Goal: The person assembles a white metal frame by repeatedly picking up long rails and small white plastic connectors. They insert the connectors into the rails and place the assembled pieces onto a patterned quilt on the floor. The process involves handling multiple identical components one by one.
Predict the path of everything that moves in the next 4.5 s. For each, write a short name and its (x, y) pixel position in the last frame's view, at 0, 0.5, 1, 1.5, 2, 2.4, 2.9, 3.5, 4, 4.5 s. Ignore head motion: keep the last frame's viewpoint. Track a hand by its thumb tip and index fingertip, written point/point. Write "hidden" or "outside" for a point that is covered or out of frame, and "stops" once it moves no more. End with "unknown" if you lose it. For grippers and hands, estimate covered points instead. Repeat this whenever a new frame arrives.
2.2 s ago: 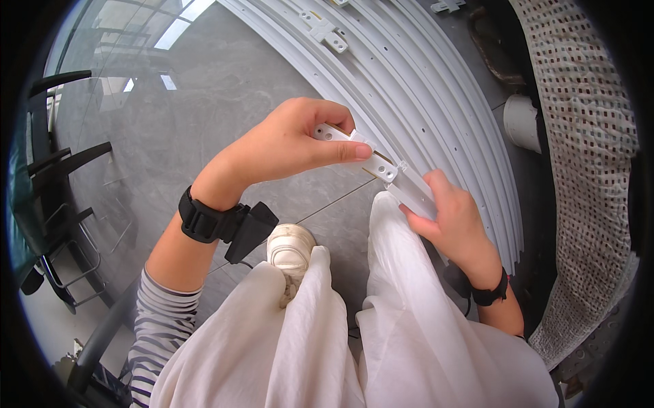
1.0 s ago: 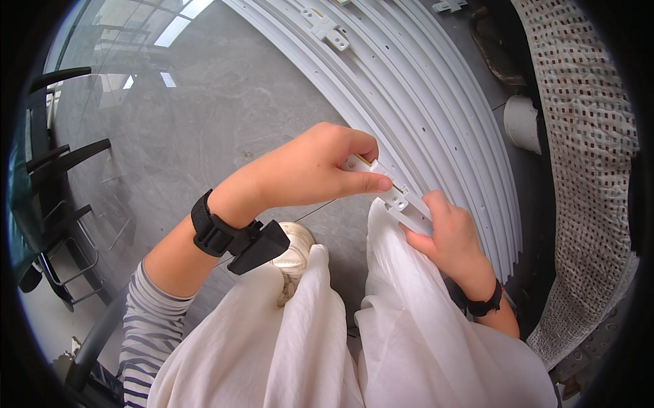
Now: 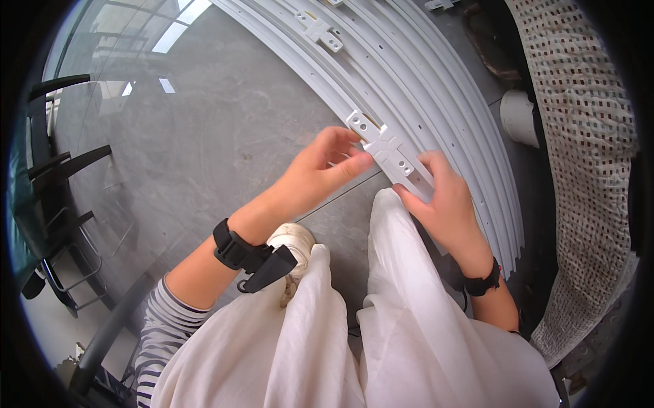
white plastic connector: (380, 144) (255, 19) outside outside stops
long white metal rail: (425, 191) (354, 117) (326, 112) (313, 114) stops
white plastic connector: (319, 31) (319, 31) (319, 31) (319, 31) (319, 31) (327, 30) (319, 28) (309, 53) (306, 56) (275, 57)
long white metal rail: hidden hidden hidden hidden (462, 73) (460, 73) (457, 72) (457, 73) (468, 66) (453, 120)
left hand: (369, 157)/(362, 143) (277, 37)/(282, 47) (308, 70)/(263, 57) (261, 51)/(231, 46) (331, 63)/(333, 21) (331, 62)/(344, 34) (327, 37)/(316, 18) (307, 36)/(312, 53) (306, 38)/(314, 50) (282, 39)/(287, 45)
right hand: (400, 191)/(420, 161) (408, 198)/(420, 158) (412, 200)/(419, 174) (429, 187)/(435, 165) (491, 122)/(495, 104) (482, 117)/(488, 108) (480, 111)/(483, 104) (476, 108)/(478, 108) (500, 107)/(496, 106) (473, 225)/(491, 220)

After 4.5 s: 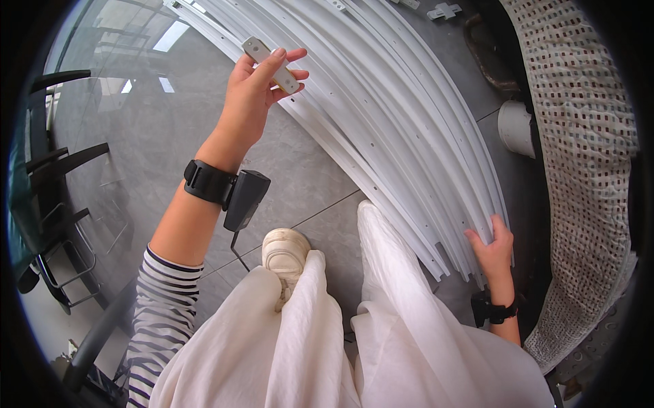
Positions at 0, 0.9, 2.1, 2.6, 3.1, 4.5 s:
white plastic connector: (271, 66) (357, 156) (354, 186) (358, 202) (366, 213) hidden
long white metal rail: (448, 128) (423, 215) (418, 238) (418, 249) (415, 249) (330, 124)
left hand: (278, 46)/(283, 52) (378, 186)/(362, 165) (354, 201)/(340, 177) (362, 215)/(347, 193) (369, 222)/(354, 201) (223, 44)/(224, 35)
right hand: (466, 232)/(485, 226) (414, 227)/(425, 204) (398, 244)/(414, 225) (393, 250)/(411, 232) (386, 251)/(406, 230) (461, 162)/(471, 137)

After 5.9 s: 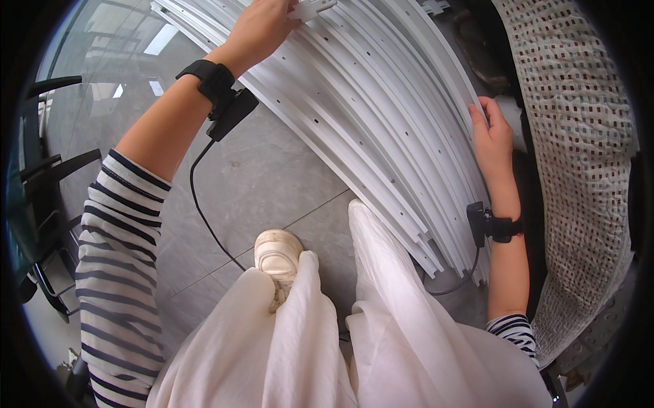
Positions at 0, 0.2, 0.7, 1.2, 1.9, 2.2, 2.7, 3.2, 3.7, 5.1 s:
white plastic connector: (312, 8) (311, 10) (256, 51) (365, 129) (320, 177) (320, 186) (328, 193) (339, 206) (348, 214) hidden
long white metal rail: (453, 73) (452, 90) (400, 163) (410, 216) (415, 237) (415, 240) (411, 243) (409, 249) (406, 250) (338, 122)
left hand: (295, 23)/(290, 5) (289, 30)/(291, 10) (264, 50)/(269, 49) (366, 140)/(369, 137) (328, 196)/(326, 177) (327, 207)/(323, 183) (333, 210)/(331, 181) (345, 223)/(335, 198) (351, 228)/(344, 203) (254, 58)/(241, 27)
right hand: (471, 106)/(474, 101) (483, 144)/(482, 136) (455, 249)/(471, 241) (422, 238)/(430, 214) (394, 243)/(412, 225) (392, 245)/(412, 227) (390, 248)/(407, 231) (389, 254)/(407, 237) (382, 255)/(402, 238) (472, 138)/(480, 118)

